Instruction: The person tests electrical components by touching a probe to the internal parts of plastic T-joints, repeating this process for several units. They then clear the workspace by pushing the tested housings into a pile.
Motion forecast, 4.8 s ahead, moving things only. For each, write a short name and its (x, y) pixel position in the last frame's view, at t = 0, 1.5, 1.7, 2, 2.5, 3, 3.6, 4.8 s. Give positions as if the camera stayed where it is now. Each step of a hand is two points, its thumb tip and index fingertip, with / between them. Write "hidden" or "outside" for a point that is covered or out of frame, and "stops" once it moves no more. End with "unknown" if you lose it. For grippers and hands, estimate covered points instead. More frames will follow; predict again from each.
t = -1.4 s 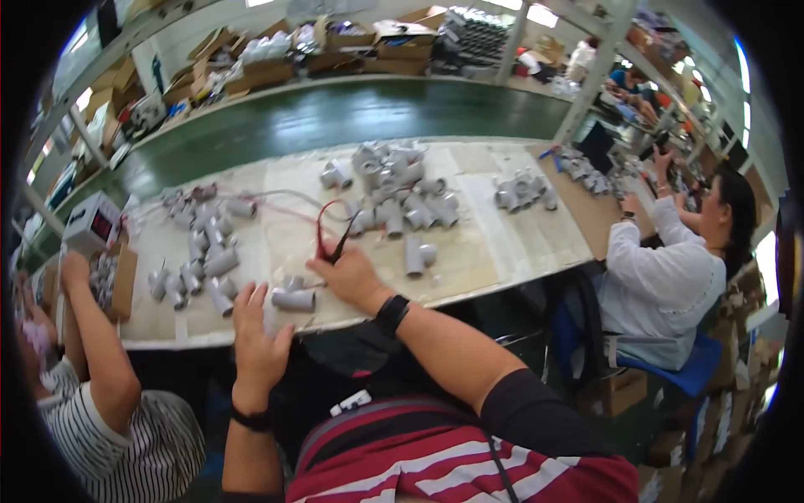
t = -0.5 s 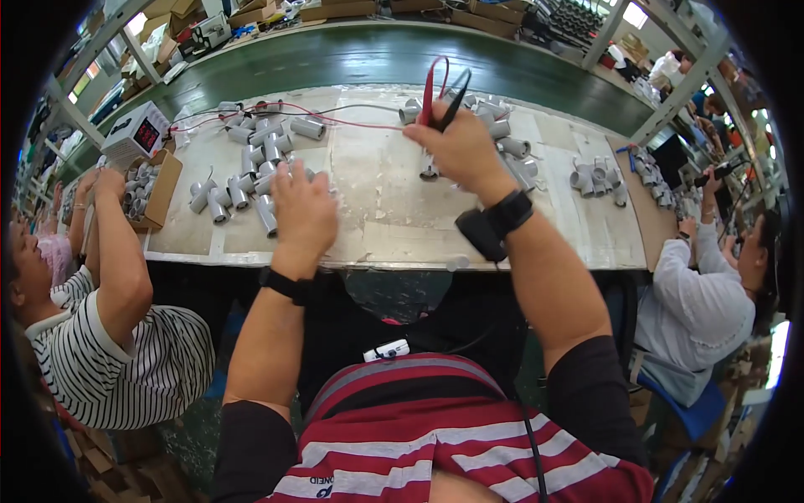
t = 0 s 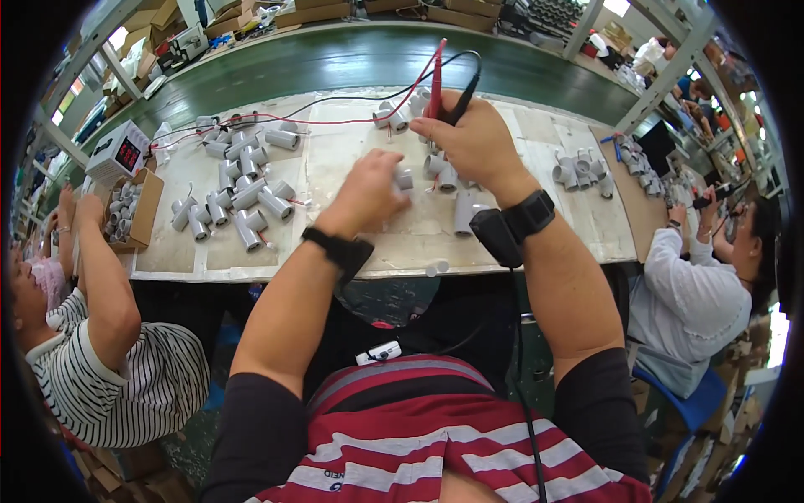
red and black test probes: (446, 101) (391, 193) (391, 193) (392, 190) (396, 184) (392, 168) (387, 185) (433, 122)
gray plastic T-joint: (402, 180) (348, 238) (343, 234) (346, 233) (328, 225) (331, 230) (344, 225) hidden
left hand: (403, 194)/(399, 154) (344, 211)/(358, 215) (340, 207)/(351, 209) (350, 213)/(348, 204) (355, 223)/(331, 197) (349, 223)/(331, 198) (353, 238)/(349, 213) (471, 256)/(479, 216)
right hand: (413, 125)/(431, 125) (364, 206)/(370, 209) (364, 205)/(372, 210) (366, 204)/(375, 206) (370, 193)/(379, 197) (370, 182)/(379, 188) (366, 197)/(376, 203) (417, 147)/(433, 142)

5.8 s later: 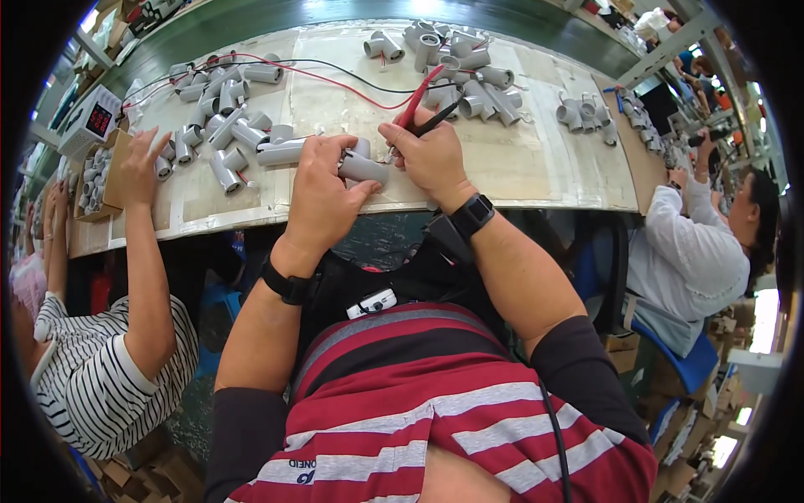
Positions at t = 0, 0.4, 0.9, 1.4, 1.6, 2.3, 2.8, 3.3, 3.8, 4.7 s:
red and black test probes: (418, 116) (422, 116) (420, 117) (420, 120) (420, 120) (418, 121) (416, 123) (416, 121) (479, 18) (471, 71)
gray plastic T-joint: (363, 165) (365, 163) (369, 160) (369, 161) (368, 159) (371, 154) (367, 147) (359, 147) (296, 101) (296, 101)
left hand: (370, 183)/(353, 142) (374, 182)/(357, 140) (377, 179)/(361, 139) (379, 178)/(364, 139) (375, 178)/(360, 137) (379, 175)/(368, 132) (360, 163)/(364, 129) (351, 161)/(368, 118) (396, 108)/(403, 78) (371, 101)/(381, 110)
right hand: (384, 126)/(390, 133) (385, 129)/(394, 134) (386, 133)/(397, 136) (387, 133)/(398, 137) (386, 134)/(398, 137) (387, 134)/(398, 137) (387, 135)/(396, 138) (387, 129)/(397, 130) (440, 33)/(454, 39) (432, 78)/(439, 87)

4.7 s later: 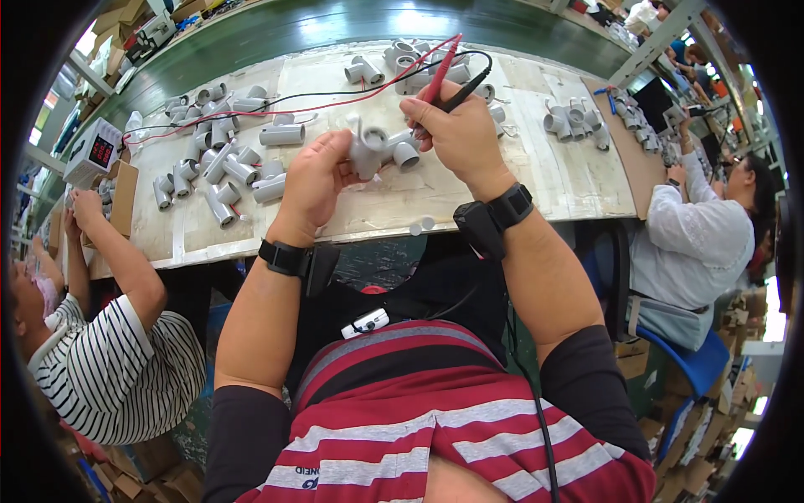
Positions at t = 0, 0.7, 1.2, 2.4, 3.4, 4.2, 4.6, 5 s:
red and black test probes: (445, 91) (392, 148) (371, 161) (369, 163) (369, 161) (390, 149) (440, 70) (425, 75)
gray plastic T-joint: (367, 148) (328, 211) (326, 210) (323, 211) (323, 207) (279, 197) (195, 203) (189, 206)
left hand: (349, 130)/(361, 138) (333, 205)/(323, 182) (333, 201)/(324, 179) (333, 229)/(316, 180) (337, 225)/(317, 177) (298, 207)/(264, 181) (187, 196)/(174, 198) (406, 148)/(399, 124)
right hand: (406, 103)/(414, 110) (351, 163)/(359, 165) (336, 179)/(348, 179) (339, 183)/(350, 181) (340, 181)/(352, 182) (349, 162)/(359, 166) (401, 88)/(412, 92) (389, 93)/(402, 92)

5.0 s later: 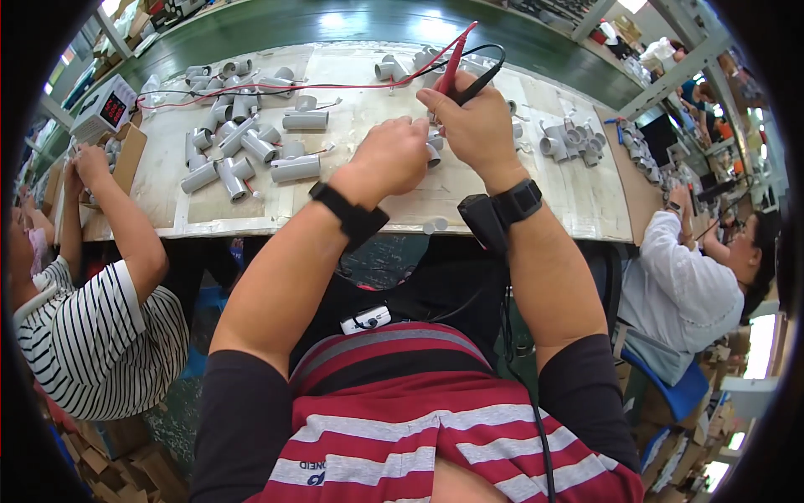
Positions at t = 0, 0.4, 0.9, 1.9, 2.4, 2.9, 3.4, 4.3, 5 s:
red and black test probes: (459, 83) (476, 104) (428, 144) (427, 149) (425, 148) (425, 150) (430, 150) (450, 155) (505, 113)
gray plastic T-joint: (431, 151) (405, 151) (367, 163) (367, 170) (367, 170) (367, 171) (367, 173) (177, 150) (177, 150)
gray plastic T-joint: hidden hidden (450, 117) (450, 117) (450, 117) (450, 117) (450, 117) (450, 117) (412, 150)
left hand: (426, 150)/(422, 126) (409, 173)/(395, 152) (378, 176)/(366, 160) (384, 184)/(368, 165) (385, 186)/(370, 167) (386, 188)/(370, 169) (388, 190)/(373, 166) (172, 149)/(169, 157) (450, 131)/(455, 119)
right hand: (422, 94)/(433, 96) (439, 106)/(442, 114) (395, 150)/(400, 157) (396, 156)/(403, 161) (396, 157)/(402, 162) (395, 157)/(402, 161) (400, 156)/(405, 162) (415, 150)/(419, 152) (470, 110)/(479, 110)

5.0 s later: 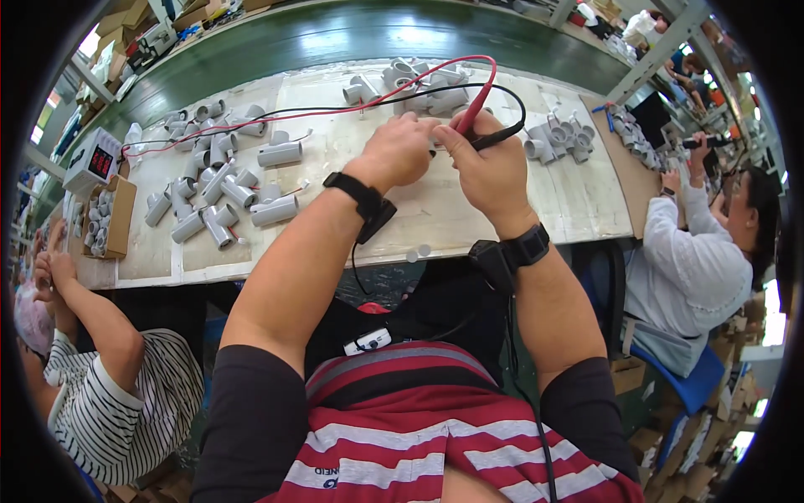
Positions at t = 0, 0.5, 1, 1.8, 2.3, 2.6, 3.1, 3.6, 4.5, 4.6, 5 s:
red and black test probes: (477, 127) (426, 153) (408, 166) (410, 173) (398, 174) stops
gray plastic T-joint: (387, 178) (359, 213) (355, 218) (352, 214) stops
left hand: (428, 148)/(432, 134) (343, 169)/(362, 196) (341, 172)/(353, 205) (341, 168)/(353, 205) (345, 166)/(355, 200) (339, 165)/(350, 192) (337, 170)/(351, 194) (354, 204)/(348, 188) (366, 228)/(348, 181) stops
right hand: (439, 130)/(449, 128) (392, 159)/(398, 163) (375, 175)/(381, 177) (376, 180)/(383, 178) stops

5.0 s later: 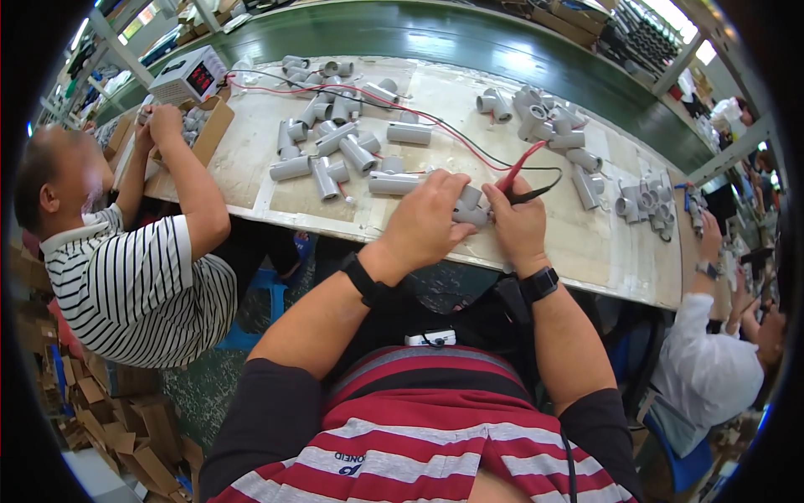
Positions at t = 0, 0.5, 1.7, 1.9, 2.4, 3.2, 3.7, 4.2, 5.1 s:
red and black test probes: (514, 187) (511, 186) (568, 189) (562, 184) (553, 178) (549, 185) (536, 183) (525, 177) (523, 177)
gray plastic T-joint: (470, 207) (463, 204) hidden hidden hidden (432, 165) stops
gray plastic T-joint: (494, 104) (494, 104) (494, 100) (498, 113) (508, 148) (481, 216) stops
left hand: (471, 226)/(468, 181) (452, 224)/(467, 195) (507, 136)/(516, 111) (496, 128)/(502, 107) (499, 164)/(505, 137) (480, 209)/(484, 197) (476, 220)/(479, 192) (477, 219)/(481, 193) (482, 224)/(481, 185)
right hand: (487, 186)/(493, 194) (485, 184)/(491, 190) (545, 178)/(548, 183) (539, 176)/(545, 181) (534, 173)/(539, 179) (520, 180)/(520, 190) (509, 177)/(510, 181) (495, 176)/(500, 181) (495, 179)/(502, 187)

